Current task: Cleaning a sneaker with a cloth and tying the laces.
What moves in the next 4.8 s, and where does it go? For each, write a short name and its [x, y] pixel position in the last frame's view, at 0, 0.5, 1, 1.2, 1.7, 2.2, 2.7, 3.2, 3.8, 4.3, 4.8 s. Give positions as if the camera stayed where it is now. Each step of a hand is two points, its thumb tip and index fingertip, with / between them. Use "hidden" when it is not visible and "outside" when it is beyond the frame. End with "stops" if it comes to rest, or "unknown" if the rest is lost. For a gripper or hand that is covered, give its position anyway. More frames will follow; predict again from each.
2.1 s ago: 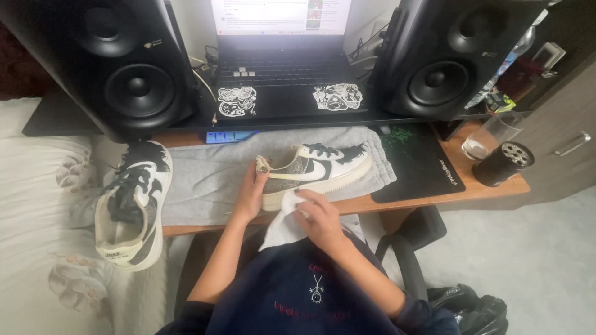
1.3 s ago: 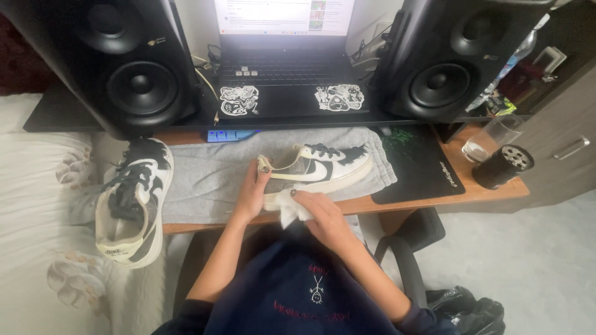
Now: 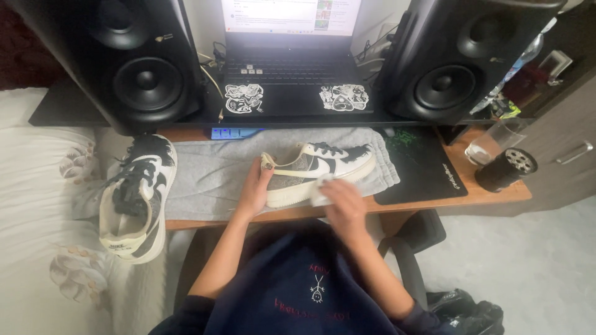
black and white Nike sneaker: [317, 170] [318, 172] [318, 172] [316, 172] [317, 171] [316, 172] [317, 171] [316, 173] [319, 174] [318, 180] [324, 180]
white cleaning cloth: [320, 194] [368, 172] [383, 158] [372, 169] [332, 190] [381, 148] [340, 189] [260, 217] [370, 177] [382, 162] [294, 217]
left hand: [271, 159]/[270, 154] [270, 160]/[268, 155] [287, 176]/[275, 159] [286, 175]/[276, 160] [290, 175]/[279, 160] [288, 176]/[276, 161] [288, 173]/[277, 160] [293, 174]/[261, 155] [290, 180]/[275, 159] [290, 190]/[279, 170] [289, 195]/[282, 182]
right hand: [326, 195]/[319, 190] [372, 176]/[372, 166] [377, 163]/[381, 156] [373, 176]/[379, 166] [336, 187]/[334, 182] [377, 154]/[377, 146] [342, 188]/[344, 184] [256, 220]/[253, 217] [371, 179]/[374, 173] [379, 169]/[382, 160] [295, 219]/[295, 218]

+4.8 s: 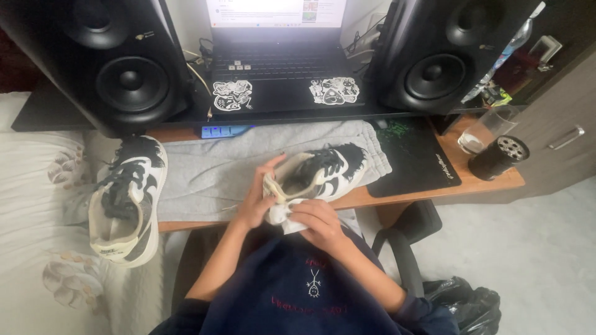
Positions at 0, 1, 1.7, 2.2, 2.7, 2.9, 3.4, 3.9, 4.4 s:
black and white Nike sneaker: [317, 177] [281, 193] [252, 188] [253, 187] [254, 176] [252, 175] [256, 164] [260, 164] [266, 175]
white cleaning cloth: [287, 216] [296, 228] [314, 180] [323, 180] [319, 164] [296, 180] [326, 182] [320, 168] [334, 165]
left hand: [281, 194]/[274, 180] [274, 220]/[271, 211] [313, 212]/[307, 186] [298, 214]/[299, 211] [288, 202]/[291, 209] [291, 203]/[291, 212] [287, 192]/[284, 189] [293, 188]/[284, 186] [308, 180]/[290, 172]
right hand: [288, 218]/[288, 216] [295, 238]/[302, 237] [315, 183]/[313, 173] [322, 180]/[321, 173] [322, 171]/[320, 164] [302, 183]/[297, 181] [324, 184]/[323, 175] [324, 172]/[321, 161] [338, 170]/[338, 161]

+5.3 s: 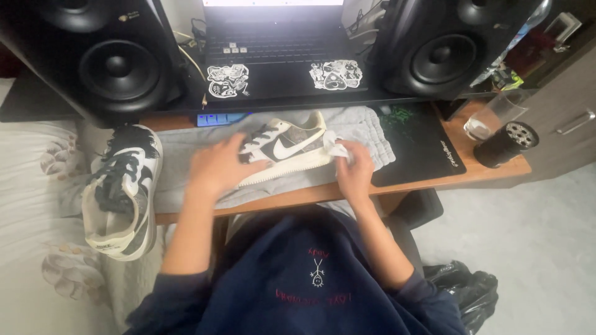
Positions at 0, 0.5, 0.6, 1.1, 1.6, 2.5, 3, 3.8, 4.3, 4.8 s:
black and white Nike sneaker: [279, 151] [275, 154] [276, 155] [283, 162] [299, 156] [296, 152] stops
white cleaning cloth: [335, 146] [332, 147] [332, 150] [333, 147] [365, 151] [364, 150] [355, 156] [367, 154] [354, 154] [359, 158]
left hand: [274, 163]/[244, 139] [263, 173]/[232, 146] [267, 181]/[241, 149] [268, 170]/[250, 146] [288, 165]/[262, 149] [270, 162]/[252, 147] stops
right hand: [339, 152]/[337, 144] [339, 154]/[337, 144] [339, 157]/[335, 149] [342, 156]/[337, 149] [366, 157]/[365, 150] [365, 158]/[365, 146] [359, 161]/[359, 154] [361, 153]/[363, 144] [358, 156]/[356, 151] [354, 150]/[352, 143]

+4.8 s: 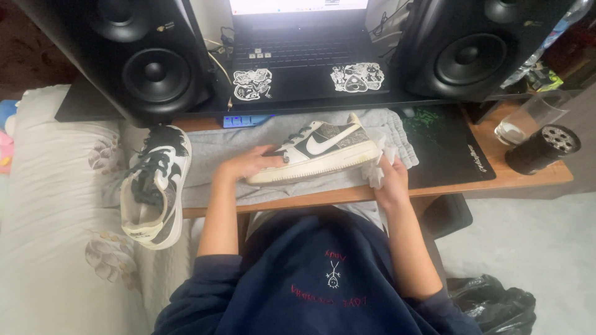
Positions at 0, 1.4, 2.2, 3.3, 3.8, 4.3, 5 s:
black and white Nike sneaker: [316, 152] [317, 159] [316, 163] [315, 154] [312, 159] [313, 164] [316, 164]
white cleaning cloth: [382, 161] [370, 143] [334, 154] [304, 163] [316, 151] [349, 141] [371, 127]
left hand: [287, 162]/[275, 147] [298, 172]/[277, 151] [308, 177]/[280, 154] [300, 167]/[277, 161] [310, 174]/[283, 159] [313, 180]/[284, 159] [312, 184]/[283, 159]
right hand: [376, 153]/[375, 147] [374, 150]/[369, 137] [345, 162]/[332, 154] [316, 181]/[304, 171] [317, 168]/[310, 154] [355, 148]/[349, 132] [369, 131]/[364, 120]

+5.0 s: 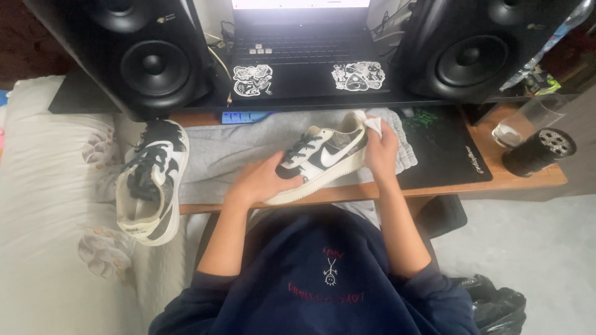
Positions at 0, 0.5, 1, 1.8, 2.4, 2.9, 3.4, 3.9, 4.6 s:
white cleaning cloth: [372, 124] [368, 115] [377, 141] [357, 138] [341, 141] [327, 150] [298, 159] [349, 133] [356, 137]
left hand: [313, 179]/[283, 154] [316, 177]/[286, 152] [311, 174]/[283, 153] [313, 175]/[285, 154] [308, 170]/[280, 155] [308, 174]/[280, 157] [282, 169]/[271, 157] [287, 163]/[276, 157] [279, 168]/[279, 162]
right hand: [369, 128]/[365, 117] [365, 117]/[359, 115] [380, 146]/[375, 132] [366, 153]/[360, 135] [355, 148]/[345, 135] [341, 154]/[329, 145] [314, 168]/[294, 152] [355, 151]/[355, 126] [365, 152]/[359, 131]

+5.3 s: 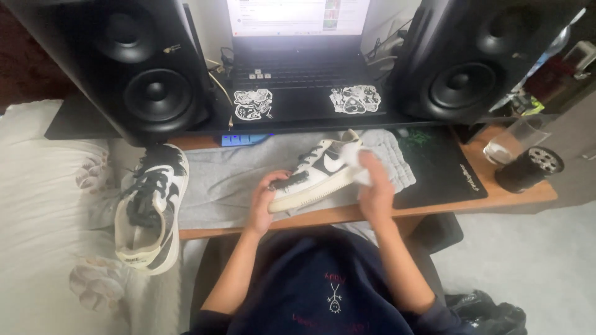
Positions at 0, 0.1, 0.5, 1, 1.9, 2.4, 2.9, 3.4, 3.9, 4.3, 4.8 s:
black and white Nike sneaker: [317, 175] [320, 174] [325, 168] [318, 171] [321, 172] [327, 168] [322, 172] [324, 171] [327, 167] [320, 172] [319, 174]
white cleaning cloth: [356, 161] [366, 158] [292, 194] [354, 168] [367, 162] [274, 204] [356, 170] [317, 182] [273, 210] [362, 168] [371, 165]
right hand: [367, 173]/[361, 158] [378, 169]/[371, 153] [310, 206]/[291, 196] [361, 189]/[351, 167] [375, 181]/[367, 157] [288, 219]/[269, 212] [368, 177]/[354, 174] [322, 211]/[317, 183] [285, 226]/[273, 219] [367, 178]/[353, 170] [376, 181]/[374, 159]

